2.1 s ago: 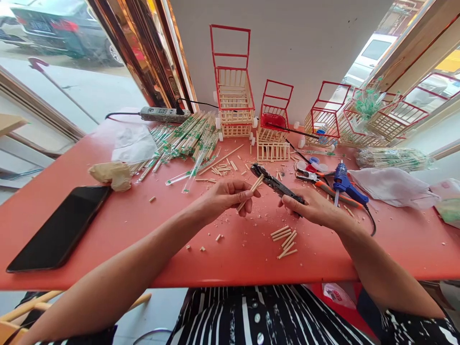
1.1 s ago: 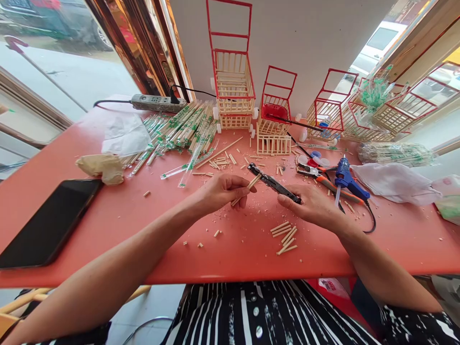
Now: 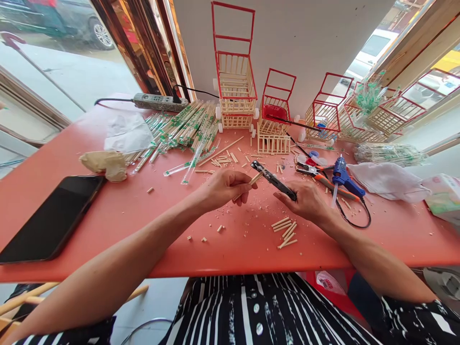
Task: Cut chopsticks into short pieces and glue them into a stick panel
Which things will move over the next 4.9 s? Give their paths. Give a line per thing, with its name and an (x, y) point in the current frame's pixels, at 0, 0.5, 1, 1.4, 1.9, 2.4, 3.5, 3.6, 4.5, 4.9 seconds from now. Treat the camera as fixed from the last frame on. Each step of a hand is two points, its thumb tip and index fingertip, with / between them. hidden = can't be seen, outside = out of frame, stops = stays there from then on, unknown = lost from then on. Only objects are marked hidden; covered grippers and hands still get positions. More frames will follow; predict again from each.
black cutting pliers: (273, 180) (273, 179) (285, 165) (268, 180) (270, 179) (285, 178) (337, 163) (323, 165) (312, 163) (309, 163)
bunch of short chopstick pieces: (248, 186) (248, 186) (243, 177) (251, 188) (252, 187) (255, 186) (257, 184) (258, 184) (273, 193) (273, 192)
left hand: (253, 189)/(255, 191) (256, 190)/(255, 191) (255, 178)/(250, 180) (265, 186)/(258, 191) (265, 185)/(257, 191) (263, 189)/(258, 195) (262, 191)/(258, 195) (265, 190)/(259, 193) (273, 189)/(269, 200) (279, 199)/(269, 207)
right hand: (272, 192)/(290, 199) (272, 191)/(289, 200) (280, 178)/(294, 193) (269, 194)/(284, 200) (271, 191)/(290, 199) (293, 169)/(286, 202) (319, 154)/(319, 171) (304, 164)/(305, 178) (284, 180)/(286, 180) (281, 178)/(286, 180)

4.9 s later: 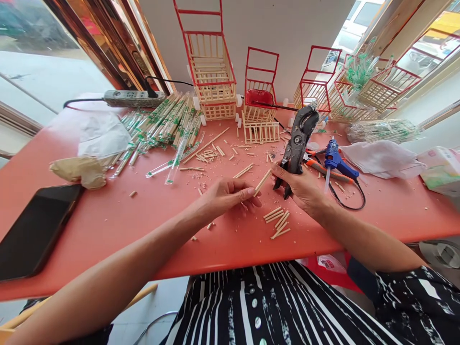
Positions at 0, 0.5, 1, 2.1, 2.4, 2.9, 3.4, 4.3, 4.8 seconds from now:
black cutting pliers: (297, 147) (294, 150) (298, 148) (299, 146) (300, 146) (300, 143) (307, 141) (305, 140) (303, 140)
bunch of short chopstick pieces: (262, 182) (264, 184) (266, 181) (265, 186) (264, 184) (250, 168) (248, 163) (245, 154) (239, 157)
short chopstick piece: (244, 171) (244, 171) (244, 171) (244, 171) (244, 171) (244, 170) (244, 169) (250, 152) hidden
left hand: (265, 188)/(259, 198) (266, 202)/(259, 203) (263, 203)/(261, 199) (257, 178)/(256, 185) (245, 172)/(247, 176) (244, 181)/(243, 185) (233, 174)/(234, 177) (241, 171)/(242, 169) (245, 165)/(241, 169)
right hand: (268, 166)/(275, 168) (269, 168)/(274, 171) (273, 164)/(276, 167) (267, 170)/(274, 173) (271, 164)/(275, 169) (271, 166)/(271, 167) (276, 162)/(278, 161) stops

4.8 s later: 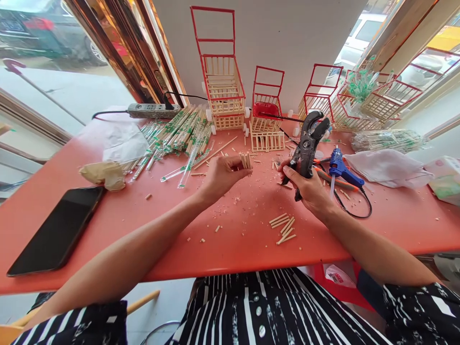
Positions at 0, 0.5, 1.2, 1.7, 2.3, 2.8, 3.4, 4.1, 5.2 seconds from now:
black cutting pliers: (306, 149) (297, 154) (289, 174) (288, 171) (281, 171) stops
bunch of short chopstick pieces: (246, 164) (255, 175) (261, 180) stops
left hand: (252, 172)/(248, 175) (261, 190)/(260, 187) (263, 190)/(256, 194) (264, 192)/(261, 193) (260, 191)/(259, 195) (259, 191)/(260, 194) (265, 189)/(264, 190) (265, 186)/(260, 191) (269, 187)/(261, 191)
right hand: (281, 167)/(282, 166) (275, 170)/(275, 171) (269, 189)/(276, 191) (268, 189)/(261, 180) (267, 188)/(258, 173) (266, 189)/(264, 183) (268, 189)/(264, 182) (268, 190)/(266, 184) (268, 193)/(261, 181)

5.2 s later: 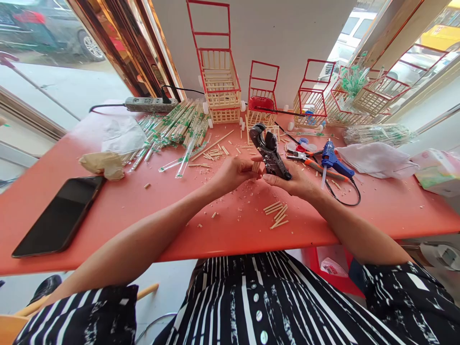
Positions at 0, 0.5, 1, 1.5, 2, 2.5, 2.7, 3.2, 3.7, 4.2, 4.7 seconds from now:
black cutting pliers: (270, 152) (270, 152) (284, 140) hidden (388, 168) (385, 181) (385, 182) (375, 183) stops
bunch of short chopstick pieces: (256, 168) (256, 167) (245, 166) (242, 164) (238, 161) (241, 165) (242, 165) (251, 168) (253, 166) (254, 161) (254, 161)
left hand: (263, 176)/(256, 180) (262, 174)/(259, 178) (257, 169)/(254, 168) (253, 167)/(249, 166) (249, 163)/(246, 163) (251, 166)/(248, 166) (253, 168)/(250, 167) (258, 174)/(259, 171) (263, 175)/(254, 185) (259, 169)/(257, 170) (250, 170)/(251, 171)
right hand: (262, 179)/(255, 169) (261, 177)/(259, 170) (269, 165)/(264, 146) (309, 133)/(303, 145) (376, 176)/(400, 167) (374, 185)/(403, 182) (375, 185)/(402, 180) (347, 161)/(346, 149) (243, 166)/(255, 180) (244, 158)/(245, 166) (244, 157)/(253, 170)

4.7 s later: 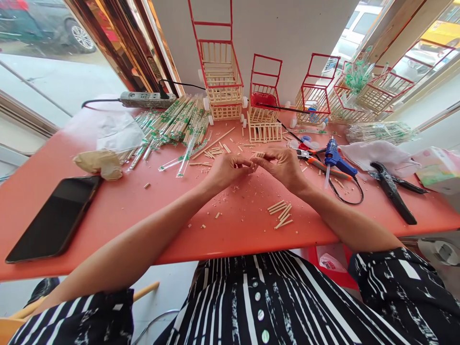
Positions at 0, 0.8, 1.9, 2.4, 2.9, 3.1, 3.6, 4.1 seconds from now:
bunch of short chopstick pieces: (258, 160) (260, 162) (262, 169) (260, 166) (260, 166) (259, 169) stops
left hand: (253, 169)/(254, 170) (252, 171)/(258, 170) (264, 179)/(262, 181) (261, 175)/(259, 180) unknown
right hand: (249, 156)/(257, 169) (252, 155)/(266, 169) (254, 163)/(261, 173) (252, 161)/(264, 174) (250, 163)/(263, 176) (251, 162)/(263, 175) (252, 163)/(259, 175) (252, 162)/(259, 175)

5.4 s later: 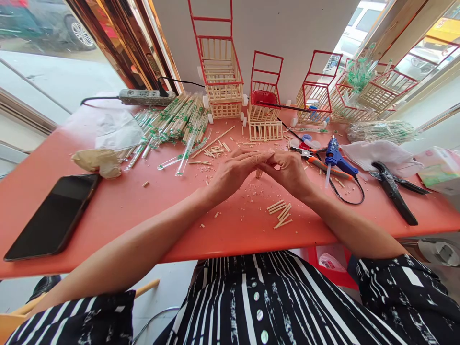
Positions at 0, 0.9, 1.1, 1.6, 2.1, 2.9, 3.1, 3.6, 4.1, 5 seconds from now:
left hand: (258, 165)/(274, 152) (266, 175)/(271, 161) (267, 180)/(269, 172) (274, 182)/(271, 177) (269, 180)/(268, 171) (250, 161)/(276, 150) (251, 162)/(277, 153) (250, 161)/(277, 152) (246, 160)/(267, 140) (266, 173)/(269, 160)

